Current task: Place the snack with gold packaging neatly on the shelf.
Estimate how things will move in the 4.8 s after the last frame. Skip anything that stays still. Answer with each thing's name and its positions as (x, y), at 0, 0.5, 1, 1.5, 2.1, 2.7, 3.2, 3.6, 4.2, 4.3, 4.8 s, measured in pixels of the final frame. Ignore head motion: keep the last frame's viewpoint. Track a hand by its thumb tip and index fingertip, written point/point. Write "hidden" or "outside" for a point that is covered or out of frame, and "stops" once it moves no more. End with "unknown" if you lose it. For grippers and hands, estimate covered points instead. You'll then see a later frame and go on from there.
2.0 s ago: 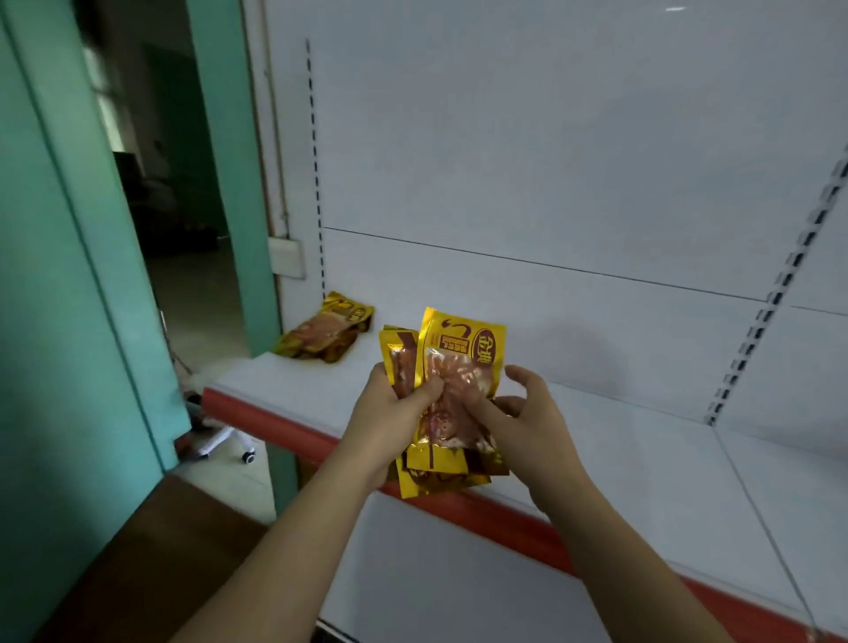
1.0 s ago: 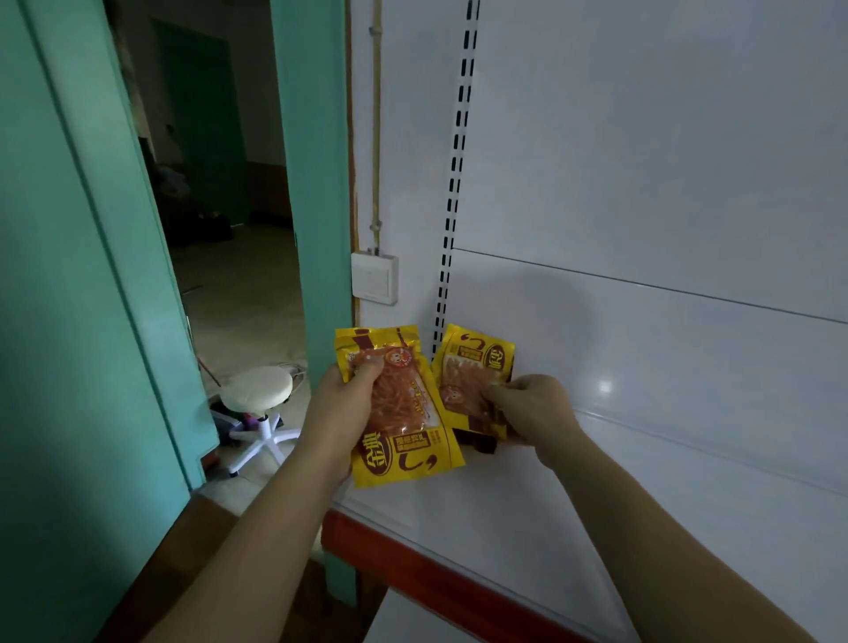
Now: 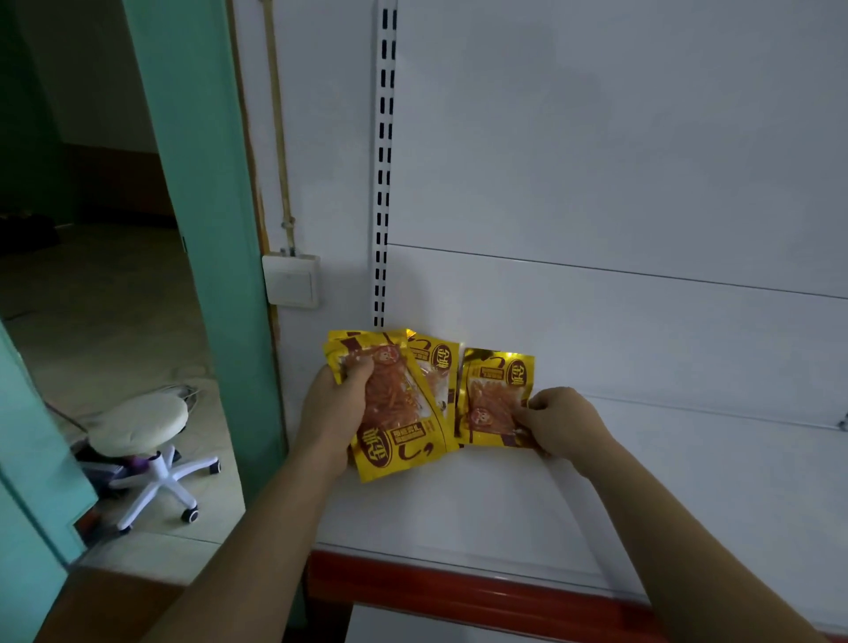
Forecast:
gold snack pouch: (496, 399) (501, 405) (529, 435) hidden hidden hidden hidden hidden hidden hidden hidden
gold snack pouch: (391, 404) (417, 394) (548, 367) (693, 399) (604, 328) (585, 422) (585, 422) (585, 422) hidden hidden hidden
gold snack pouch: hidden hidden (430, 342) (529, 422) (501, 387) (472, 362) (562, 375) (528, 356) (516, 392) (512, 392) (507, 398)
left hand: (368, 350)/(380, 358) (380, 336)/(384, 348) (441, 308)/(429, 321) (534, 370)/(542, 377) (489, 336)/(497, 353) (453, 345)/(465, 333) (502, 323)/(494, 331) (515, 343)/(507, 360) (440, 366)/(414, 360) (446, 380)/(412, 367) (466, 365)/(439, 348)
right hand: (515, 407)/(531, 433) (526, 381)/(536, 381) (519, 387)/(537, 394) (582, 348)/(552, 344) (550, 365)/(551, 388) (556, 363)/(555, 404) (603, 366)/(593, 341) (566, 310)/(597, 280) (533, 392)/(547, 419) (529, 390)/(544, 418) (536, 377)/(555, 369)

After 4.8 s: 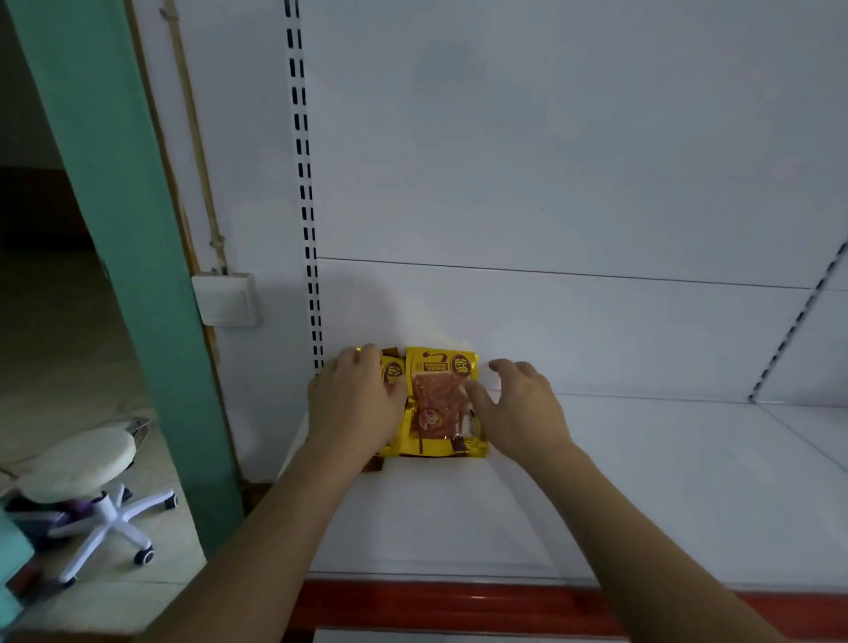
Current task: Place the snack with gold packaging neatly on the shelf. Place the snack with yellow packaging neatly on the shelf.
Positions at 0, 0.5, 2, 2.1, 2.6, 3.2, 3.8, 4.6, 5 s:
left hand: (401, 373)/(376, 358) (572, 399)/(541, 364) outside outside outside outside outside outside outside
right hand: (470, 379)/(490, 369) (628, 425)/(655, 390) outside outside outside outside outside outside outside

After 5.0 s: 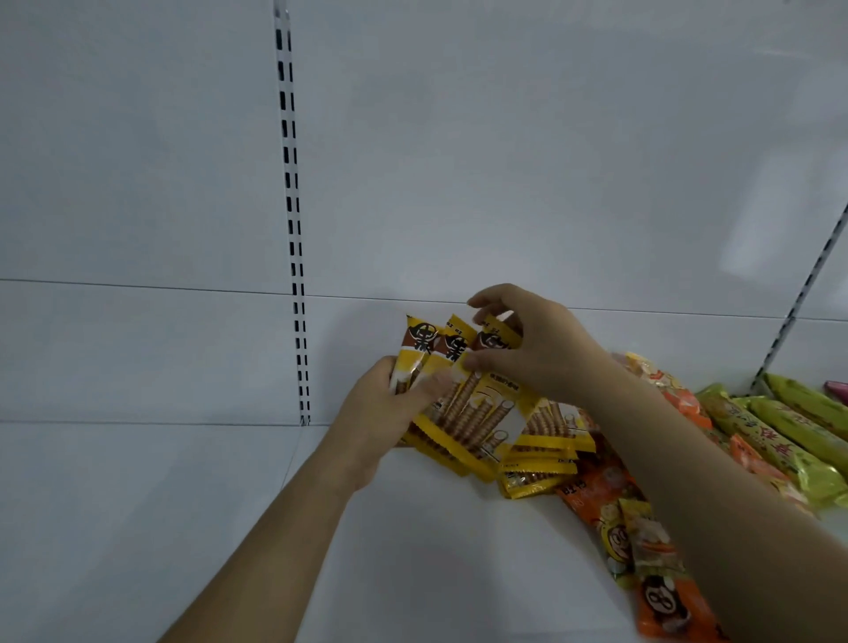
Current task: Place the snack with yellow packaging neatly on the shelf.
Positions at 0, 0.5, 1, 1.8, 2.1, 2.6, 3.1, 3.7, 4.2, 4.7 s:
yellow wafer stick packet: (415, 361) (399, 366) (379, 367) (123, 415) hidden hidden hidden hidden hidden hidden
yellow wafer stick packet: (480, 402) (457, 379) (437, 375) hidden hidden hidden hidden hidden hidden hidden
yellow wafer stick packet: (554, 422) (554, 422) (538, 387) (148, 433) outside outside outside outside outside outside
left hand: (451, 367)/(437, 368) (436, 374)/(424, 365) (419, 373)/(407, 373) (179, 405)/(171, 391) outside outside outside outside outside (74, 426)/(110, 361)
right hand: (461, 357)/(468, 299) (542, 351)/(552, 348) (545, 366)/(568, 387) (223, 399)/(205, 419) outside outside outside outside outside (71, 451)/(167, 383)

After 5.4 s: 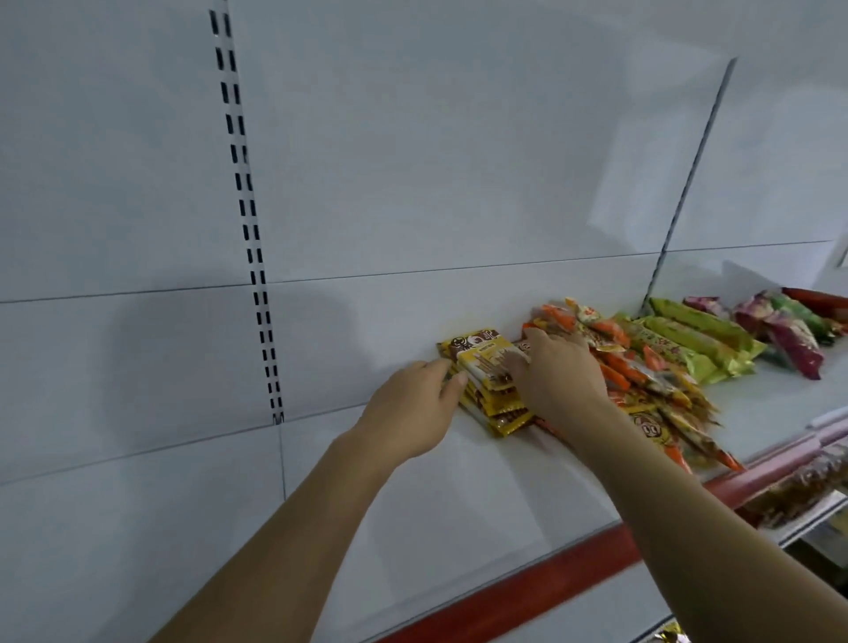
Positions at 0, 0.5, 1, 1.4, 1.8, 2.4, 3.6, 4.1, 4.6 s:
yellow wafer stick packet: (488, 359) (490, 343) (423, 351) (405, 365) (407, 350) (378, 355) hidden (365, 357) (361, 355)
yellow wafer stick packet: hidden hidden (496, 371) (494, 347) (446, 349) (424, 368) (427, 422) (379, 345) (376, 344)
yellow wafer stick packet: hidden hidden hidden (512, 394) (504, 387) (491, 377) (437, 385) (421, 357) (421, 371)
yellow wafer stick packet: hidden hidden hidden hidden hidden hidden (516, 386) (490, 382) (510, 389)
left hand: (461, 375)/(449, 380) (486, 353)/(474, 371) (409, 353)/(405, 346) (393, 363)/(382, 352) (430, 313)/(419, 330) (406, 353)/(402, 355) (434, 345)/(426, 357) (394, 348)/(392, 354) (396, 359)/(394, 361)
right hand: (512, 350)/(529, 343) (527, 326)/(522, 329) (498, 363)/(529, 372) (524, 315)/(518, 309) (477, 331)/(467, 324) (474, 376)/(510, 374) (427, 331)/(411, 339) (511, 363)/(469, 348) (477, 374)/(460, 377)

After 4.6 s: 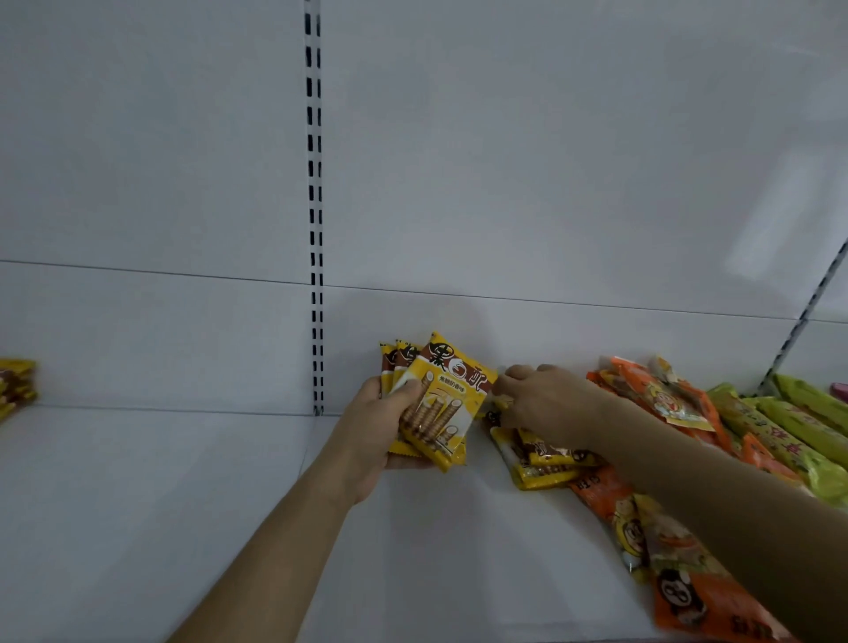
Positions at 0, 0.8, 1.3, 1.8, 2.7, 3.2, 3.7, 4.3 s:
yellow wafer stick packet: (390, 369) (352, 390) (298, 399) hidden hidden hidden hidden hidden
yellow wafer stick packet: (404, 361) (370, 382) (318, 388) hidden hidden hidden hidden hidden
yellow wafer stick packet: (441, 398) (411, 412) (373, 409) hidden hidden hidden hidden hidden
yellow wafer stick packet: (550, 440) (491, 495) (476, 425) (293, 447) (50, 410) (52, 410) (39, 410) (14, 406)
left hand: (418, 380)/(420, 381) (390, 392)/(378, 390) (343, 397)/(333, 393) (247, 410)/(253, 419) outside outside outside/(0, 359) (270, 418)/(278, 373)
right hand: (512, 415)/(495, 414) (473, 488)/(495, 454) (492, 383)/(503, 399) (334, 391)/(334, 406) (58, 390)/(85, 398) (47, 396)/(71, 390) (24, 382)/(88, 355) (318, 421)/(365, 380)

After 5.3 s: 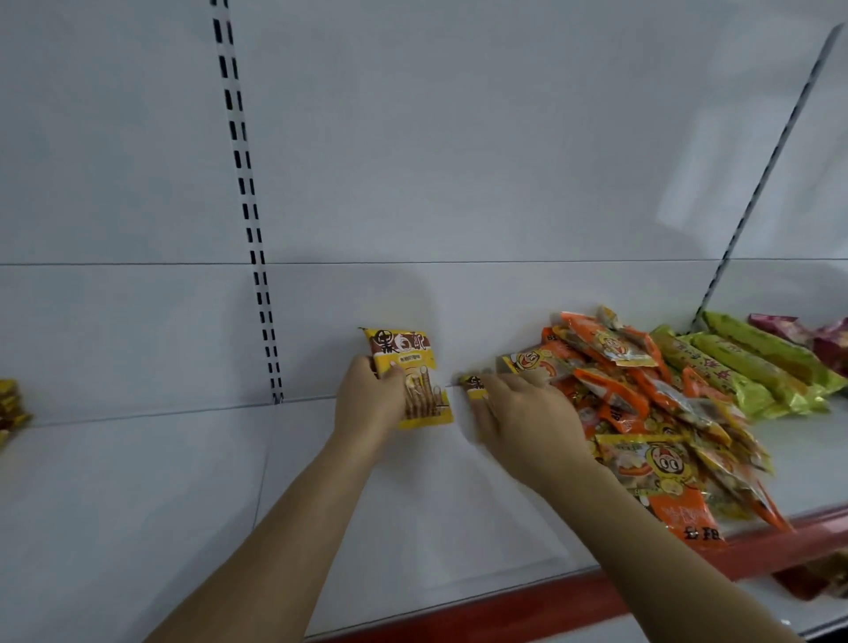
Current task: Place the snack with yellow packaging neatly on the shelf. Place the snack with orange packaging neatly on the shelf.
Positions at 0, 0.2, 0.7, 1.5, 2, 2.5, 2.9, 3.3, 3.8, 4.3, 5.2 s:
yellow wafer stick packet: (408, 377) (372, 374) (311, 380) outside outside outside outside outside hidden hidden hidden
yellow wafer stick packet: (477, 387) (488, 397) (358, 377) outside outside outside outside outside hidden hidden hidden
orange snack packet: (659, 485) (659, 485) (659, 485) (659, 485) (659, 485) (659, 485) (659, 485) (659, 485) (649, 481) (639, 477) (536, 449)
left hand: (394, 364)/(392, 368) (355, 358)/(353, 364) (317, 359)/(318, 369) outside outside outside outside (9, 405)/(30, 360) (506, 463)/(490, 416) (634, 453)/(587, 485) (524, 429)/(505, 394)
right hand: (475, 397)/(484, 389) (480, 421)/(497, 429) (362, 423)/(364, 433) outside outside outside outside (54, 455)/(141, 386) (562, 497)/(594, 439) (644, 465)/(670, 454) (624, 417)/(629, 380)

